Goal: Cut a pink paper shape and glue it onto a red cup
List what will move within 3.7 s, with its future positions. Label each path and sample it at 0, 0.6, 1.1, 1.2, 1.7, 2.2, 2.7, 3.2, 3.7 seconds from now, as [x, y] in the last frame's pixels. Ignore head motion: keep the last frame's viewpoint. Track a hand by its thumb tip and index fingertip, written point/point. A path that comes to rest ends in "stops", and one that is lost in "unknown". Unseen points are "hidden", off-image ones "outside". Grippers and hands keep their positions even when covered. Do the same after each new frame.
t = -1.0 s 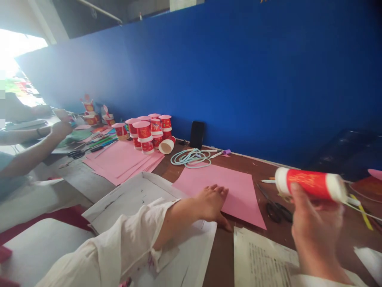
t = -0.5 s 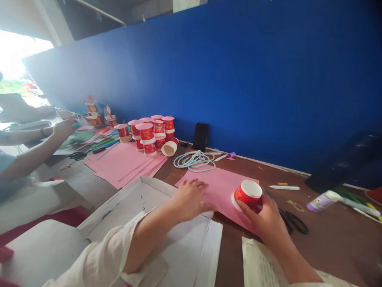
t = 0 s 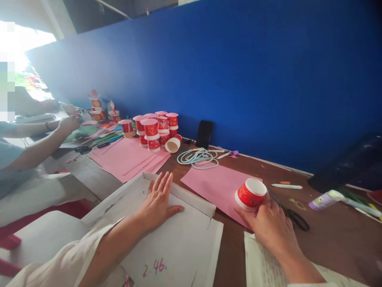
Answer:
left hand: [182, 206]/[173, 174] [167, 185]/[168, 179] [190, 162]/[186, 146] [195, 151]/[189, 140] [195, 144]/[192, 134] [203, 147]/[194, 136] [203, 147]/[197, 138] stops
right hand: [239, 205]/[262, 192] [244, 208]/[256, 212] [271, 171]/[293, 159] [243, 156]/[264, 142] [210, 138]/[215, 136] [206, 142]/[214, 136] stops

